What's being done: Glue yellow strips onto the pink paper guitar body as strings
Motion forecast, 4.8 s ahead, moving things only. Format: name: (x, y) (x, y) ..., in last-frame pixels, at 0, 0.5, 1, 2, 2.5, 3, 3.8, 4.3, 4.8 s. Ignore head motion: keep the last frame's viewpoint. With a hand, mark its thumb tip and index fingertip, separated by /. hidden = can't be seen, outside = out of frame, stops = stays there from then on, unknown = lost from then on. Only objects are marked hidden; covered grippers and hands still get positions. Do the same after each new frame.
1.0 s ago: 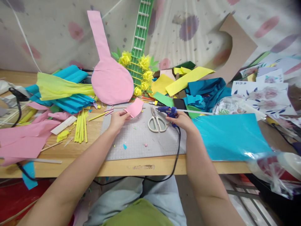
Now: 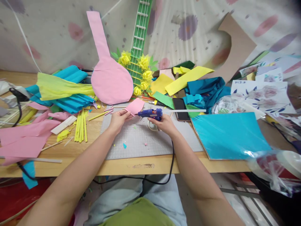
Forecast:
small pink paper strip: (135, 107) (136, 107) (138, 109) (134, 108) (129, 105) (125, 104) (125, 103) (128, 103) (129, 103)
blue hot glue gun: (153, 114) (153, 114) (152, 113) (169, 103) (172, 109) stops
white-handled scissors: (153, 124) (153, 124) (153, 124) (153, 124) (153, 124) (153, 124) (155, 115) (145, 119) (140, 116)
left hand: (134, 112)/(133, 113) (135, 112)/(134, 114) (137, 115)/(138, 115) (132, 111)/(131, 112) (127, 108)/(126, 110) (123, 107)/(122, 108) stops
right hand: (148, 119)/(150, 119) (148, 119)/(150, 119) (148, 119)/(149, 117) (163, 106)/(162, 112) (167, 111)/(169, 113) (168, 119)/(178, 117) (155, 123)/(158, 119) (141, 124)/(146, 124) (136, 120)/(145, 124)

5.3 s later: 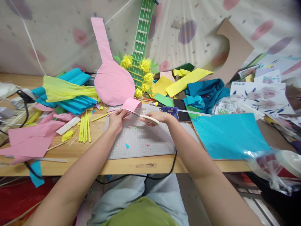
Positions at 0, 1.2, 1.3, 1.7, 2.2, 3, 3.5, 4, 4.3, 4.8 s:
small pink paper strip: (132, 104) (133, 106) (133, 106) (138, 105) (133, 109) (136, 108) (135, 110) (136, 109) (135, 109) (133, 111)
white-handled scissors: (143, 116) (143, 116) (143, 117) (145, 119) (157, 121) stops
thin pink paper-wrapped stick: hidden hidden hidden (127, 111) (130, 113) (131, 113) (132, 113) (133, 113) (132, 114) (134, 120)
left hand: (127, 109)/(126, 110) (129, 111)/(129, 112) (129, 111)/(128, 112) (127, 109)/(124, 110) (132, 111)/(129, 113) (136, 116)/(133, 111) (133, 114)/(132, 112) (136, 115)/(135, 113) (135, 114)/(134, 114) (135, 121)/(135, 122)

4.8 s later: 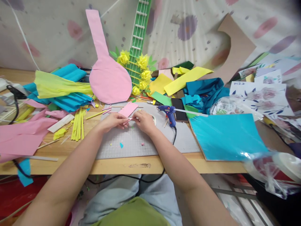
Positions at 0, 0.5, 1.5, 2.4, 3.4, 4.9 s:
small pink paper strip: (128, 110) (129, 109) (130, 109) (121, 107) stops
white-handled scissors: (153, 120) (153, 120) (142, 120) (138, 119) stops
thin pink paper-wrapped stick: (130, 119) (130, 118) (125, 115) (124, 112) (127, 114) (127, 115)
left hand: (130, 120)/(130, 121) (130, 121)/(132, 121) (129, 116)/(128, 113) (126, 115)/(125, 114) (128, 115)/(130, 114) (127, 116)/(130, 115)
right hand: (134, 118)/(133, 119) (131, 119)/(132, 116) (149, 124)/(149, 120) (134, 124)/(140, 118) (134, 124)/(141, 121) (132, 124)/(139, 123)

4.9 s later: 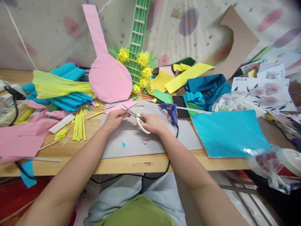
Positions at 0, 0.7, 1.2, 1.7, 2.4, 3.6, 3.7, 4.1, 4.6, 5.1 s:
white-handled scissors: (138, 118) (139, 118) (140, 117) (138, 118) (139, 118) (142, 109) (144, 108) (143, 110) (143, 113) (139, 118)
thin pink paper-wrapped stick: (128, 114) (128, 113) (129, 113) (128, 114) (128, 113) (132, 113) (132, 112) (134, 116) (137, 117) (129, 113)
left hand: (129, 115)/(131, 113) (128, 114)/(132, 114) (130, 115)/(131, 113) (130, 115)/(130, 113) (129, 115)/(131, 113) (131, 108)/(129, 112) (128, 107)/(126, 111) (126, 109)/(124, 106) (136, 119)/(136, 119) (131, 114)/(131, 112)
right hand: (134, 123)/(140, 121) (135, 123)/(141, 121) (136, 122)/(142, 119) (134, 124)/(141, 121) (136, 124)/(142, 122) (133, 117)/(139, 116) (135, 117)/(140, 116) (135, 119)/(140, 118) (137, 118)/(141, 117) (136, 125)/(141, 121)

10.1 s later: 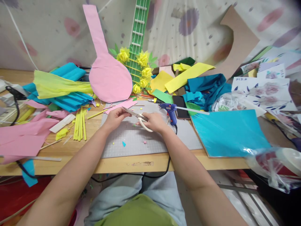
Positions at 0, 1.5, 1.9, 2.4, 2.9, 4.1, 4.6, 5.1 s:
white-handled scissors: (140, 117) (143, 117) (140, 118) (142, 113) (145, 112) (146, 109) stops
thin pink paper-wrapped stick: (128, 113) (129, 113) (129, 113) (128, 113) (108, 102) (120, 107) (113, 110) hidden
left hand: (130, 114)/(131, 113) (131, 113)/(132, 114) (131, 113)/(131, 115) (131, 115)/(130, 114) (108, 99)/(105, 99) (122, 112)/(118, 113) (115, 113)/(111, 112) unknown
right hand: (136, 123)/(143, 121) (139, 122)/(144, 120) (137, 124)/(144, 121) (140, 117)/(145, 118) (142, 115)/(148, 115) (147, 113)/(153, 108) (147, 114)/(153, 110) (150, 115)/(154, 110)

